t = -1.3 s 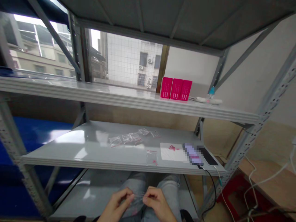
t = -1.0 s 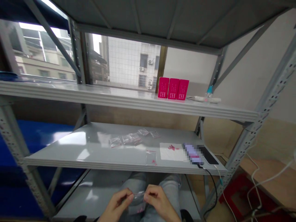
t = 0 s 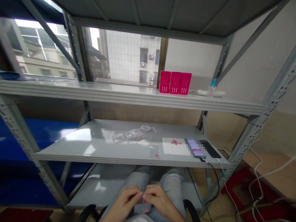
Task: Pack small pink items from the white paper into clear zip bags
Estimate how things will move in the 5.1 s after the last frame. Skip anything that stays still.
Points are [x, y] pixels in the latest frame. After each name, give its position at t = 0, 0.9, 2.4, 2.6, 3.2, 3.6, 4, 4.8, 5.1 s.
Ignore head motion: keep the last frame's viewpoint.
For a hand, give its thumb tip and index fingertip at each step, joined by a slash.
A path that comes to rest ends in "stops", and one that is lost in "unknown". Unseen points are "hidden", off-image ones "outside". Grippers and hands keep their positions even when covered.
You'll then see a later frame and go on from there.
clear zip bag with pink items: [145, 205] [142, 153] [144, 151] stops
clear zip bag: [119, 138] [119, 138] [117, 138] [129, 158] [136, 187] [137, 194] [137, 198] [170, 144] [173, 144]
left hand: [144, 192]/[140, 205] [143, 146]/[143, 148] [119, 139]/[120, 140] [127, 159]/[131, 158] [137, 188]/[142, 182] [138, 209]/[142, 184] [138, 212]/[142, 190] [168, 145]/[170, 141] [174, 138]/[173, 137]
right hand: [144, 194]/[144, 205] [163, 172]/[160, 175] [150, 186]/[144, 179] [150, 191]/[142, 183] [144, 203]/[134, 193] [144, 208]/[134, 205] [144, 208]/[134, 206] [182, 144]/[179, 143] [177, 143]/[175, 144]

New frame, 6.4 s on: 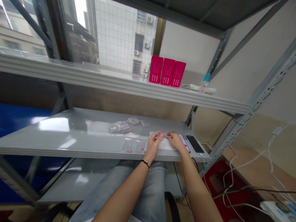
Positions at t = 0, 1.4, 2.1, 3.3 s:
left hand: [162, 135]/[162, 132] [162, 134]/[162, 132] [161, 134]/[162, 133] [154, 131]/[163, 132]

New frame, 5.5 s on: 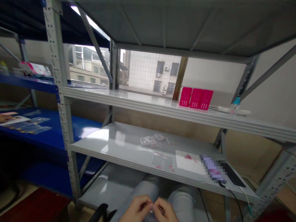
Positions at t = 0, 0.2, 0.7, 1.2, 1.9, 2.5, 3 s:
clear zip bag: [151, 214] [152, 216] [164, 212] [147, 158] stops
left hand: [154, 207]/[151, 214] [156, 206]/[151, 217] [162, 200]/[153, 208] [149, 149]/[144, 154] [150, 147]/[149, 144] [153, 156]/[153, 155] [155, 140]/[154, 143]
right hand: [152, 206]/[154, 217] [155, 207]/[156, 220] [169, 206]/[171, 218] [181, 196]/[180, 203] [175, 200]/[176, 210] [178, 202]/[179, 212] [176, 204]/[177, 212]

